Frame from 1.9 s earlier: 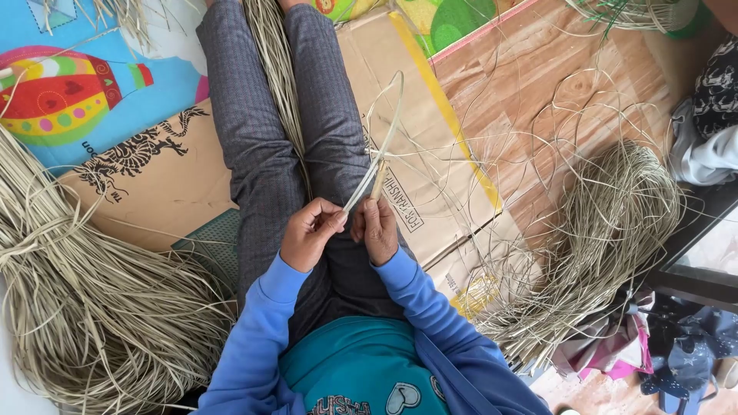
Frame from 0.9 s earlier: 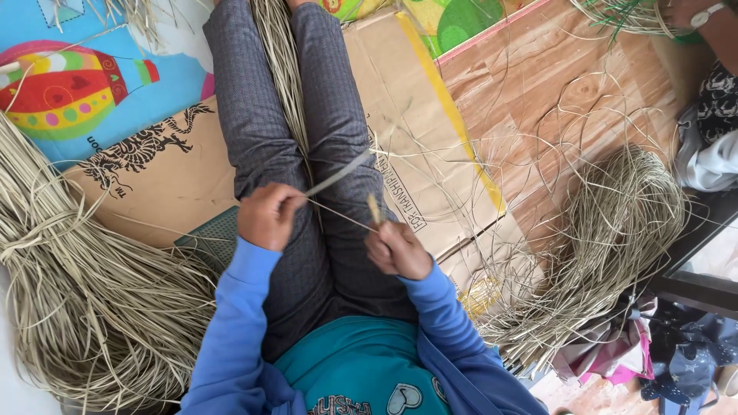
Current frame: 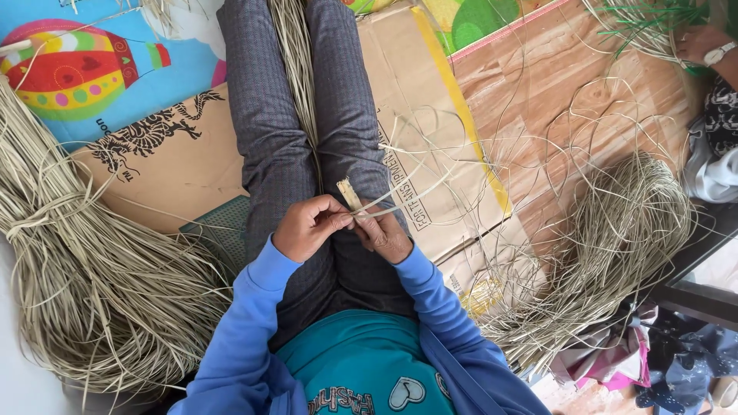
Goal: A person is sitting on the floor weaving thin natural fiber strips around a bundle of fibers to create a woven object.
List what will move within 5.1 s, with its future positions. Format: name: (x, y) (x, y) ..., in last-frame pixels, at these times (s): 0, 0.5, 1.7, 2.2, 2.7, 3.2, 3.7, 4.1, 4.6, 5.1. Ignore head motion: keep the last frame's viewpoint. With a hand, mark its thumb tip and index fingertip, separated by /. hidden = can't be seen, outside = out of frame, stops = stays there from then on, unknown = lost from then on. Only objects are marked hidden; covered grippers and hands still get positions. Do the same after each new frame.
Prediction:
flat bamboo scraper stick: (353, 201) (358, 209) (382, 187) (414, 178) (411, 180) (376, 192) (551, 185) (433, 209) (414, 194) (395, 165)
pair of thin pale fiber strips: (375, 207) (356, 226) (348, 210) (314, 193) (355, 168) (373, 210) (357, 173) (389, 180) (378, 206) (381, 210)
left hand: (350, 216)/(349, 218) (342, 215)/(338, 215) (311, 214)/(307, 213) (205, 201)/(204, 192) (265, 216)/(265, 191) (364, 222)/(364, 217) (162, 164)/(161, 166) (342, 204)/(339, 201) (367, 214)/(368, 213) (378, 221)/(375, 228)
right hand: (361, 212)/(356, 229) (372, 213)/(378, 248) (394, 192)/(393, 226) (425, 186)/(416, 212) (410, 193)/(399, 208) (374, 213)/(367, 223) (561, 189)/(523, 194) (424, 217)/(428, 236) (387, 193)/(383, 197) (380, 172)/(400, 187)

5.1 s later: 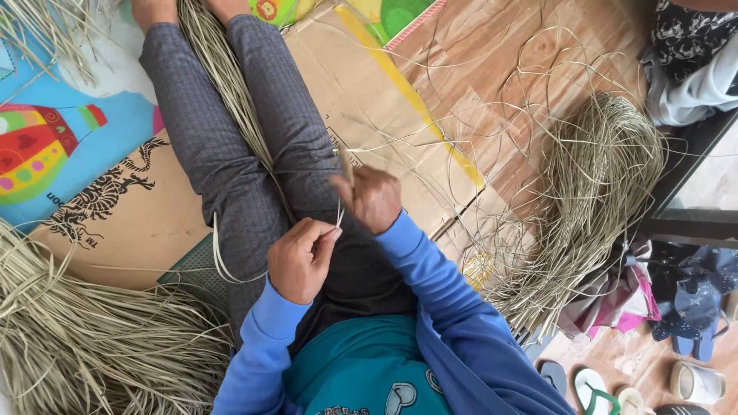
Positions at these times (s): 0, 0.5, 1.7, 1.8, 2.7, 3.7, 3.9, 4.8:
flat bamboo scraper stick: (346, 169) (436, 128) (330, 200) (331, 201) (391, 123) (354, 148) (369, 139) (348, 237)
pair of thin pale fiber strips: (340, 217) (321, 216) (306, 207) (306, 208) (321, 249) (330, 281) (311, 277) (323, 259)
left hand: (338, 229)/(337, 236) (227, 285)/(227, 285) (329, 231)/(329, 241) (329, 231)/(328, 244) (282, 315)/(277, 321) (313, 334)/(303, 343) (277, 348)/(262, 357) (305, 270)/(298, 287)
right hand: (331, 179)/(357, 190) (422, 130)/(426, 154) (316, 202)/(347, 211) (319, 201)/(347, 210) (379, 127)/(391, 153) (342, 157)/(362, 175) (358, 146)/(375, 166) (349, 231)/(341, 229)

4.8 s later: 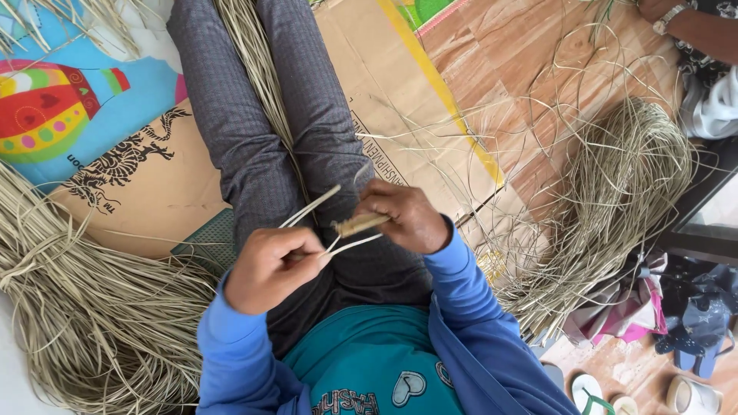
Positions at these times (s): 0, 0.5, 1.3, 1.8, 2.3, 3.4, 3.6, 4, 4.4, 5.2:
flat bamboo scraper stick: (363, 224) (392, 177) (458, 161) (389, 203) (391, 185) (469, 143) (400, 182) (359, 172) (407, 128) (351, 197)
pair of thin pale fiber strips: (338, 244) (295, 234) (301, 198) (341, 210) (356, 207) (310, 198) (352, 212) (348, 219) (326, 229) (331, 195)
left hand: (321, 254)/(312, 270) (199, 294)/(200, 298) (168, 250)/(167, 241) (329, 219)/(328, 232) (339, 218)/(340, 230) (282, 240)/(277, 243) (346, 221)/(345, 231) (345, 229)/(340, 242) (277, 287)/(271, 290) (322, 206)/(326, 213)
right hand: (365, 218)/(357, 216) (391, 188)/(399, 183) (442, 158)/(453, 162) (371, 194)/(354, 196) (375, 181)/(371, 197) (457, 127)/(442, 128) (387, 181)/(362, 187) (345, 172)/(364, 202) (394, 133)/(407, 156) (359, 208)/(366, 213)

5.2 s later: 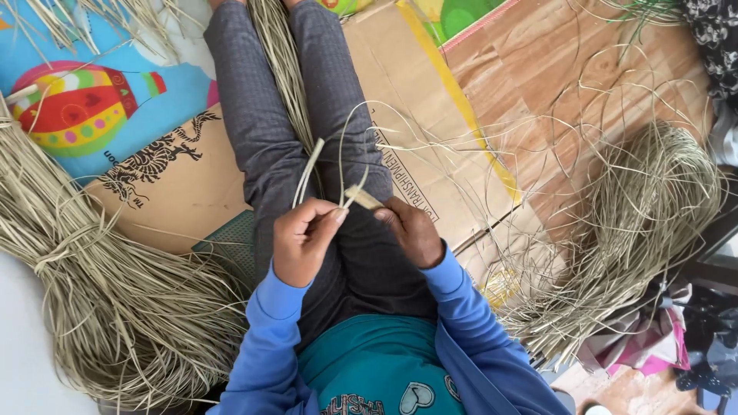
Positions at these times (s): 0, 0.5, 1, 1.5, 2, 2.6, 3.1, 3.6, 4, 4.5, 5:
flat bamboo scraper stick: (368, 202) (356, 196) (427, 191) (395, 203) (344, 195) (388, 196) (394, 197) (353, 202) (361, 205) (365, 202) (357, 204)
pair of thin pale fiber strips: (349, 198) (344, 206) (310, 187) (334, 198) (357, 215) (343, 203) (367, 212) stops
left hand: (342, 209)/(344, 216) (333, 203)/(331, 211) (235, 179)/(233, 187) (300, 201)/(300, 206) (343, 212)/(339, 220) (302, 193)/(300, 203) (333, 210)/(329, 224) (344, 210)/(342, 221) (349, 212)/(348, 225) stops
right hand: (376, 213)/(382, 218) (364, 201)/(369, 238) (440, 193)/(439, 229) (404, 198)/(392, 218) (356, 203)/(358, 232) (400, 194)/(405, 231) (413, 186)/(389, 211) (361, 213)/(352, 232) (370, 211)/(353, 232) (367, 211)/(356, 219) (367, 206)/(367, 240)

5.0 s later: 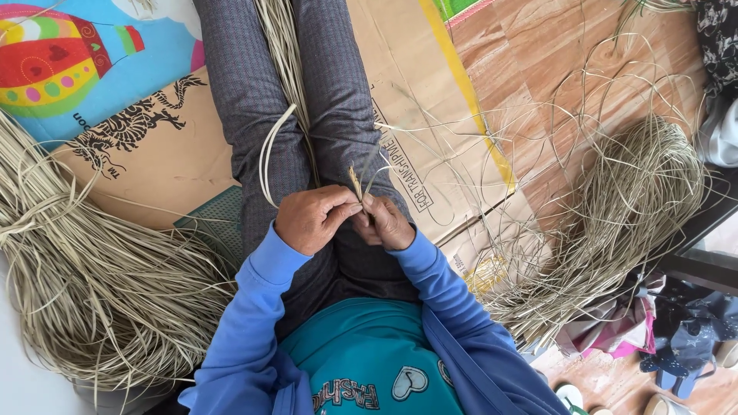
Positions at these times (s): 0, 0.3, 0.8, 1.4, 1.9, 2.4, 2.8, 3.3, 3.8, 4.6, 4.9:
flat bamboo scraper stick: (357, 189) (380, 190) (422, 167) (405, 184) (394, 162) (506, 147) (386, 180) (402, 151) (471, 121) (403, 145) (425, 148)
pair of thin pale fiber strips: (364, 198) (361, 205) (342, 170) (359, 191) (369, 208) (330, 186) (367, 209) (377, 208) (348, 219) (334, 211) (306, 198)
left hand: (357, 199)/(351, 213) (348, 198)/(339, 211) (299, 183)/(295, 194) (348, 196)/(346, 202) (361, 211)/(358, 227) (258, 242)/(251, 247) (362, 210)/(355, 223) (366, 221)/(357, 239) (299, 267)/(283, 280) (276, 239)/(271, 259) (208, 228)/(206, 234)
right hand: (368, 192)/(366, 226) (393, 190)/(393, 224) (415, 185)/(408, 195) (388, 176)/(370, 183) (373, 174)/(390, 198) (501, 133)/(481, 139) (366, 183)/(374, 197) (382, 151)/(392, 172) (451, 116)/(450, 142) (383, 152)/(401, 177) (414, 140)/(414, 166)

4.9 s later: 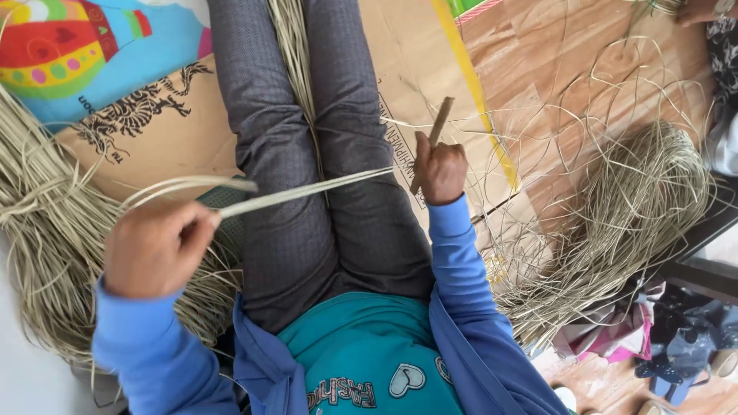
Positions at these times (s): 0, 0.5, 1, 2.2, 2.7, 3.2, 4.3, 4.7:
flat bamboo scraper stick: (431, 144) (434, 160) (450, 158) (417, 175) (441, 160) (483, 141) (375, 160) (436, 124)
pair of thin pale fiber strips: (309, 189) (365, 184) (377, 194) (381, 193) (390, 195) (383, 193) (374, 211) (372, 220)
left hand: (210, 215)/(207, 220) (364, 191)/(355, 164) (357, 198)/(357, 202) (377, 198)/(375, 203) (377, 203)/(371, 218) (363, 214)/(357, 219) (367, 208)/(359, 219) (343, 232)/(333, 256)
right hand: (420, 136)/(419, 162) (414, 152)/(419, 188) (432, 151)/(428, 179) (390, 187)/(383, 182) (416, 168)/(411, 163) (465, 135)/(461, 127) (364, 165)/(387, 187) (423, 125)/(436, 148)

